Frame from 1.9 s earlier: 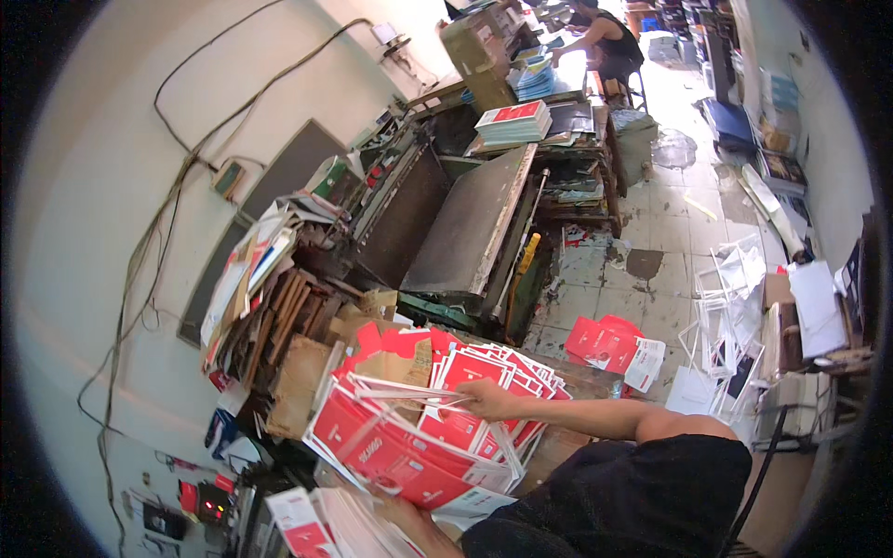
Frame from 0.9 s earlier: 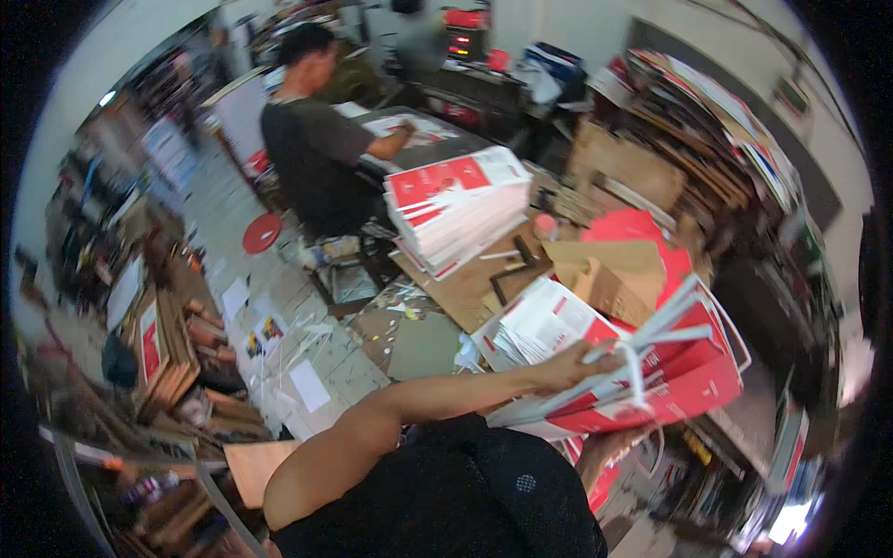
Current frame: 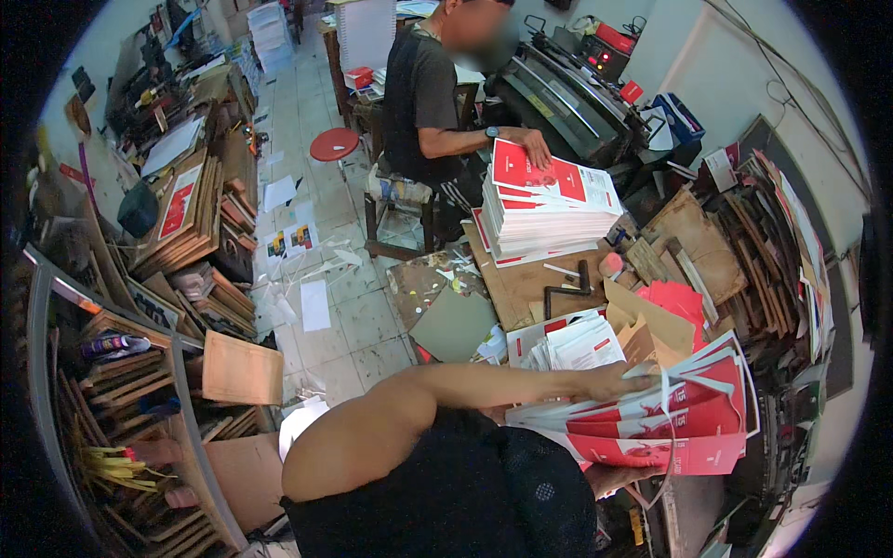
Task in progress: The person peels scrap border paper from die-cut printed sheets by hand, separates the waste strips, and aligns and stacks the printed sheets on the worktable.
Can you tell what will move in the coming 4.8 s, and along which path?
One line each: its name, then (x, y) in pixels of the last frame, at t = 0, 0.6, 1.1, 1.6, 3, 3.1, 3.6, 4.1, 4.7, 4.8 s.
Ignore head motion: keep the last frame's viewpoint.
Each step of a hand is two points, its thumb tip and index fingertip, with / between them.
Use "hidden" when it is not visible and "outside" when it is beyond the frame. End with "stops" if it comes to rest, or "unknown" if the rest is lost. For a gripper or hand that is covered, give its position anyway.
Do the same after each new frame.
bundle of red and white printed sheets: (656, 418) (653, 413) (642, 405) (614, 378) (615, 396) (623, 390) (660, 430) (652, 439) (642, 552) (642, 557)
left hand: (647, 378)/(638, 387) (626, 380)/(615, 383) (611, 365)/(597, 393) (587, 339)/(590, 362) (579, 367)/(592, 357) (585, 361)/(574, 347) (643, 390)/(635, 380) (645, 360)/(638, 360) (676, 541)/(658, 537) (677, 545)/(658, 538)
right hand: (659, 466)/(657, 448) (643, 471)/(639, 464) (622, 468)/(624, 458) (582, 453)/(627, 438) (601, 444)/(596, 445) (622, 439)/(603, 433) (632, 480)/(614, 477) (651, 496)/(639, 488) outside outside

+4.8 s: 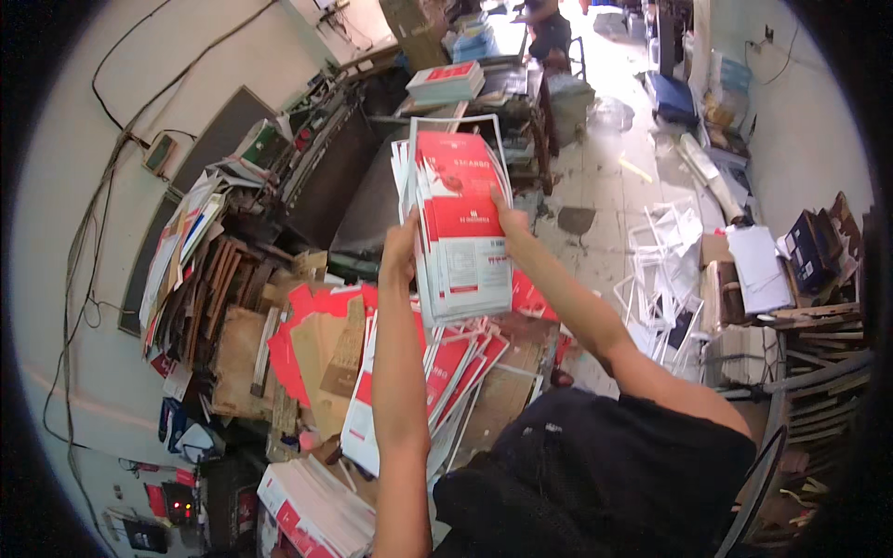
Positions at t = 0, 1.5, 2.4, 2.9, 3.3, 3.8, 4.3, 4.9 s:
bundle of red and white printed sheets: (460, 223) (536, 249) (452, 301) (351, 294) (276, 318) (343, 341) (387, 386) (392, 391)
bunch of white scrap paper borders: hidden hidden (633, 220) (725, 284) hidden hidden hidden hidden
left hand: (419, 216)/(433, 234) (514, 277)/(471, 263) (414, 301)/(412, 294) (314, 331)/(313, 321) (306, 364)/(291, 357) (288, 464)/(243, 500) (363, 441)/(344, 442) (384, 453)/(312, 442)
right hand: (492, 197)/(492, 222) (576, 240)/(549, 246) (657, 210)/(657, 224) (676, 276)/(690, 247) (442, 308)/(416, 297) (414, 250)/(406, 235) (421, 306)/(413, 296) (417, 298)/(415, 293)

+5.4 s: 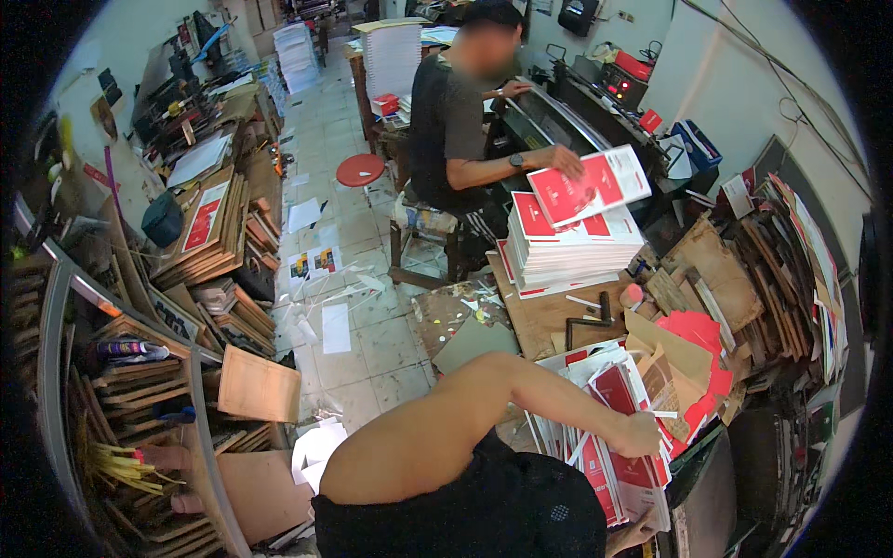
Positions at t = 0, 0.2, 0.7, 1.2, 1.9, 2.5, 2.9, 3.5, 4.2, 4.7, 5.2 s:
bundle of red and white printed sheets: (635, 425) (692, 454) (736, 381) (693, 409) (683, 398) (704, 417) (707, 418) (708, 431) (687, 436) (684, 450) (666, 557)
left hand: (635, 458)/(641, 447) (669, 447)/(673, 428) (711, 389)/(712, 360) (670, 398)/(674, 381) (654, 375)/(661, 368) (679, 404)/(682, 408) (673, 414)/(680, 413) (691, 403)/(695, 391) (672, 406)/(670, 407) (686, 347)/(682, 354) (716, 335)/(709, 348)
right hand: (656, 508)/(666, 514) (671, 512)/(680, 508) (702, 457)/(715, 436) (704, 438)/(718, 434) (710, 478)/(721, 480) (720, 448)/(702, 437) (715, 460)/(706, 448) (710, 471)/(700, 460) (697, 470)/(692, 461) (707, 478)/(688, 466) (696, 557)/(691, 549)

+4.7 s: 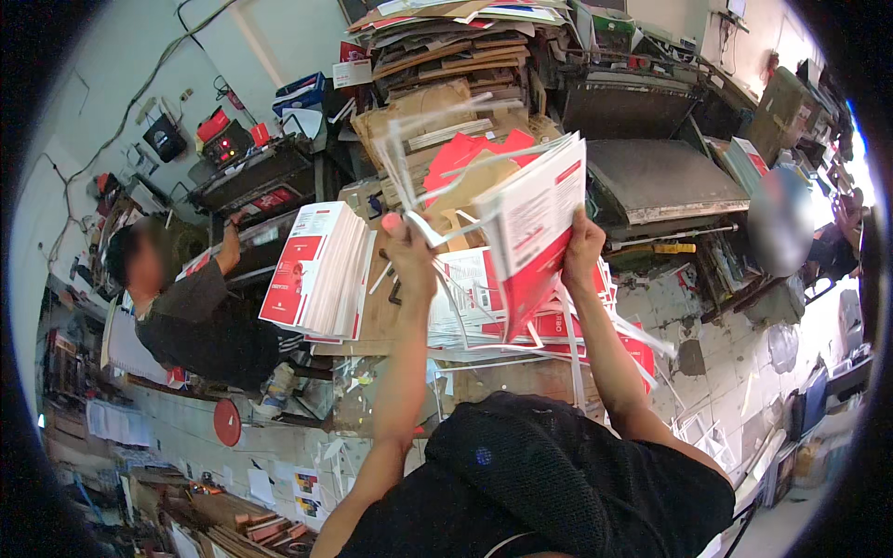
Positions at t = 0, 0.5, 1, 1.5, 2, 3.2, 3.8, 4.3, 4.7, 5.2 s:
bundle of red and white printed sheets: (537, 233) (665, 263) (693, 306) (728, 376) outside (707, 345) (652, 221) (519, 222) (500, 276) (510, 288)
bunch of white scrap paper strips: (407, 174) (403, 156) (598, 268) (621, 285) (733, 242) hidden hidden hidden hidden hidden
left hand: (415, 220)/(423, 224) (412, 182)/(426, 190) (584, 277)/(584, 298) (621, 320)/(609, 331) (811, 183)/(794, 184) (650, 366)/(654, 351) (292, 452)/(303, 459) (432, 330)/(404, 296) (415, 287)/(407, 284) (403, 271)/(408, 285)
right hand: (580, 210)/(561, 228) (680, 226)/(667, 232) (720, 270)/(713, 272) (767, 400)/(759, 377) outside (751, 363)/(728, 369) (694, 210)/(698, 227) (612, 207)/(580, 190) (581, 255)/(592, 222) (626, 238)/(618, 266)

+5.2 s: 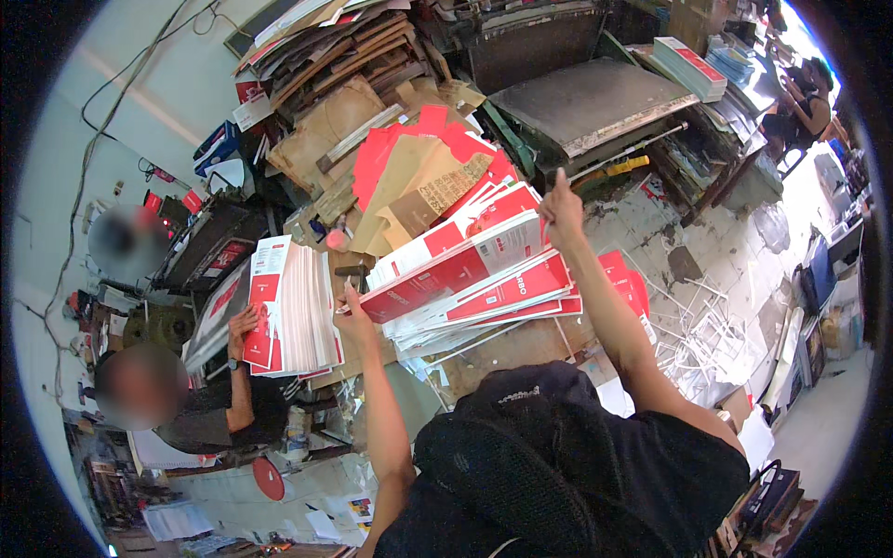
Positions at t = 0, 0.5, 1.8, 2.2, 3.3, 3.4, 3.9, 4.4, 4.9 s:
bundle of red and white printed sheets: (453, 268) (460, 266) (453, 272) (474, 251) (195, 329) (198, 340) (257, 322) (389, 202) (697, 333)
left hand: (347, 289)/(357, 299) (339, 284)/(354, 290) (365, 312)/(364, 321) (450, 270)/(402, 231) (186, 356)/(190, 339) (184, 375)/(186, 350) (232, 361)/(237, 328) (343, 279)/(329, 271) (574, 287)/(572, 260)
right hand: (557, 173)/(559, 205) (710, 291)/(713, 289) (531, 236)/(531, 212) (530, 228)/(530, 217) (516, 237)/(503, 224) (521, 247)/(508, 220) (403, 388)/(373, 356) (526, 231)/(573, 127) (728, 389)/(731, 375)

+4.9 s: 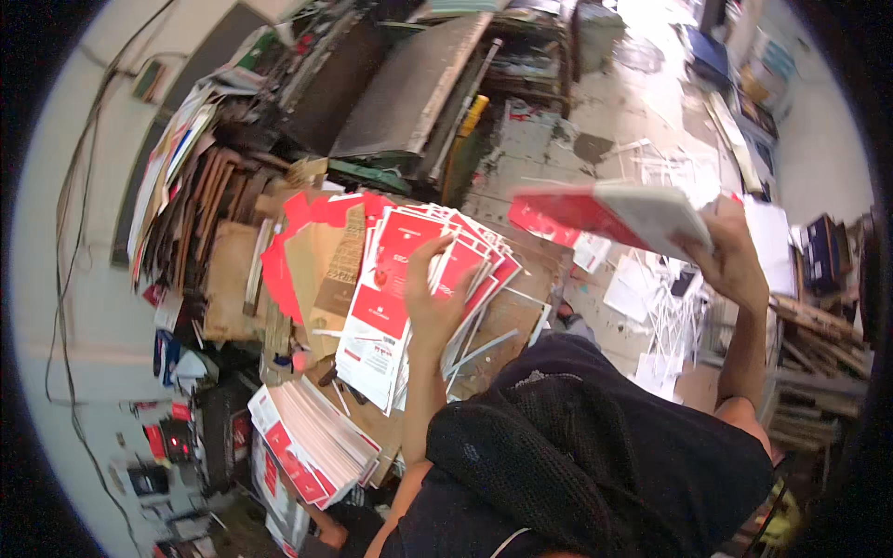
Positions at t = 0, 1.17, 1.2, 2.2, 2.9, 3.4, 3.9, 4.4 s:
thin white paper strips: hidden hidden hidden (366, 337) (364, 332) (366, 329) (367, 317) (362, 317)
left hand: (472, 269)/(452, 249) (471, 348)/(460, 335) (471, 345)/(461, 332) (414, 374)/(413, 371) (417, 361)/(398, 360) (412, 360)/(406, 354) stops
right hand: (686, 239)/(679, 224) (593, 323)/(597, 328) (593, 326)/(597, 330) (430, 348)/(412, 327) (441, 366)/(411, 349) (426, 357)/(401, 340) stops

